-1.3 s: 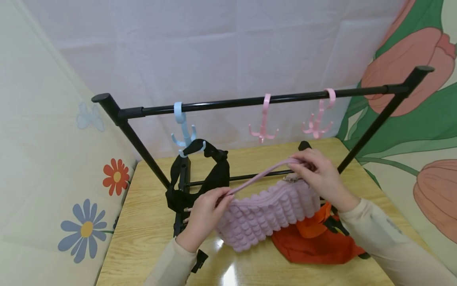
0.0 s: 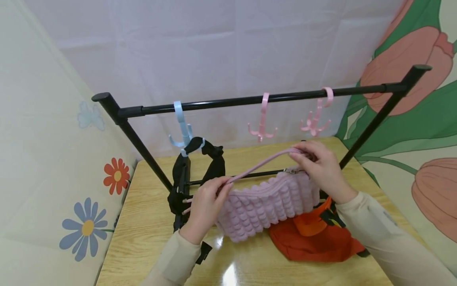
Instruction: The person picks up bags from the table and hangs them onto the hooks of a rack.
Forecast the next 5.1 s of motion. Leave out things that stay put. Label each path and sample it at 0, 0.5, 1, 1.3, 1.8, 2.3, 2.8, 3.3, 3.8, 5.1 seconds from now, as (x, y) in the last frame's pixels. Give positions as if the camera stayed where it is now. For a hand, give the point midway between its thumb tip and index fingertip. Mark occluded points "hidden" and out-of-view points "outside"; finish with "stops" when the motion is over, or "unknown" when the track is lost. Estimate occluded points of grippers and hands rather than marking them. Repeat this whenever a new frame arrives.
lilac quilted handbag: (267, 204) (265, 202) (265, 199) (264, 198) (264, 197) (263, 195) (261, 194) (260, 192) (257, 189) (254, 190)
left hand: (233, 184) (231, 179) (231, 176) (231, 173) (231, 171) (229, 169) (229, 166) (227, 163) (225, 158) (223, 155)
right hand: (294, 152) (292, 146) (291, 143) (292, 140) (291, 138) (290, 135) (289, 131) (288, 127) (285, 124) (280, 123)

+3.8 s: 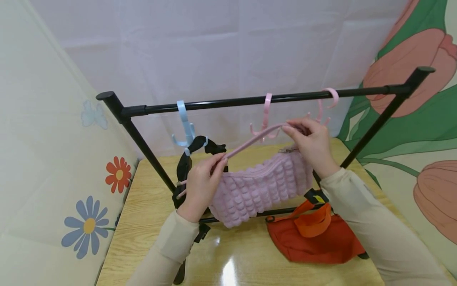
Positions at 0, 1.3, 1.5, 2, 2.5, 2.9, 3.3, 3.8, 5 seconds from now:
left hand: (227, 158) (225, 155) (225, 154) (226, 155) (227, 158) (227, 159) (227, 160) (233, 166) (232, 177)
right hand: (288, 124) (283, 123) (282, 124) (283, 125) (283, 129) (282, 130) (281, 131) (281, 134) (281, 143)

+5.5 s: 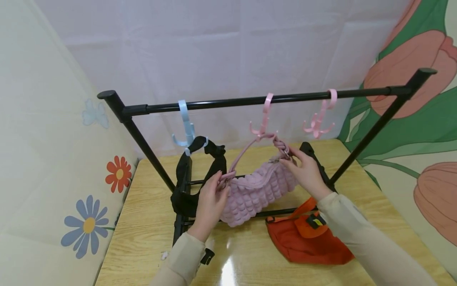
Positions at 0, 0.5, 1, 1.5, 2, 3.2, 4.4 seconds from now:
left hand: (226, 181) (221, 185) (220, 189) (219, 194) (219, 198) (228, 207) (232, 209)
right hand: (287, 152) (291, 155) (295, 159) (298, 163) (304, 171) (310, 184) (308, 206)

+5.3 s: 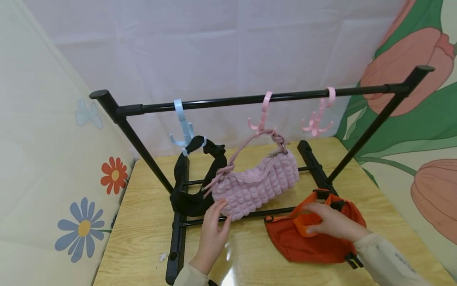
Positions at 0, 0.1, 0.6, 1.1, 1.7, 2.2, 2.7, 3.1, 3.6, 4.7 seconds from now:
right hand: (306, 224) (307, 227) (310, 233) (310, 239) (311, 240) (306, 235) (304, 225) (305, 214) (309, 212) (318, 208)

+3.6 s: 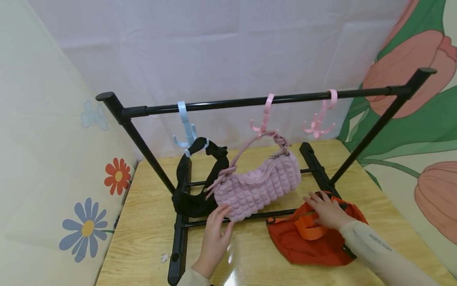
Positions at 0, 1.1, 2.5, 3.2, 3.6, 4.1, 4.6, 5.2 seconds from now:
orange waist bag: (316, 238) (316, 238) (313, 238) (305, 236) (297, 233) (292, 224) (287, 225) (284, 229)
left hand: (233, 218) (237, 218) (242, 219) (244, 219) (246, 219) (250, 217) (255, 215) (263, 217)
right hand: (311, 213) (320, 210) (314, 188) (315, 186) (313, 186) (309, 186) (302, 187) (295, 189)

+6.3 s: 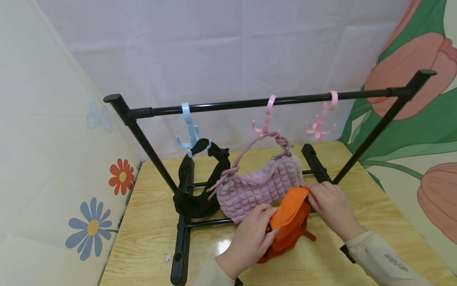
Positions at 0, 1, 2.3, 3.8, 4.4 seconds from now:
orange waist bag: (287, 227) (305, 219) (320, 207) (326, 200) (325, 197)
left hand: (281, 221) (291, 215) (297, 203) (300, 194) (301, 189)
right hand: (309, 191) (334, 177) (352, 162) (357, 150) (357, 144)

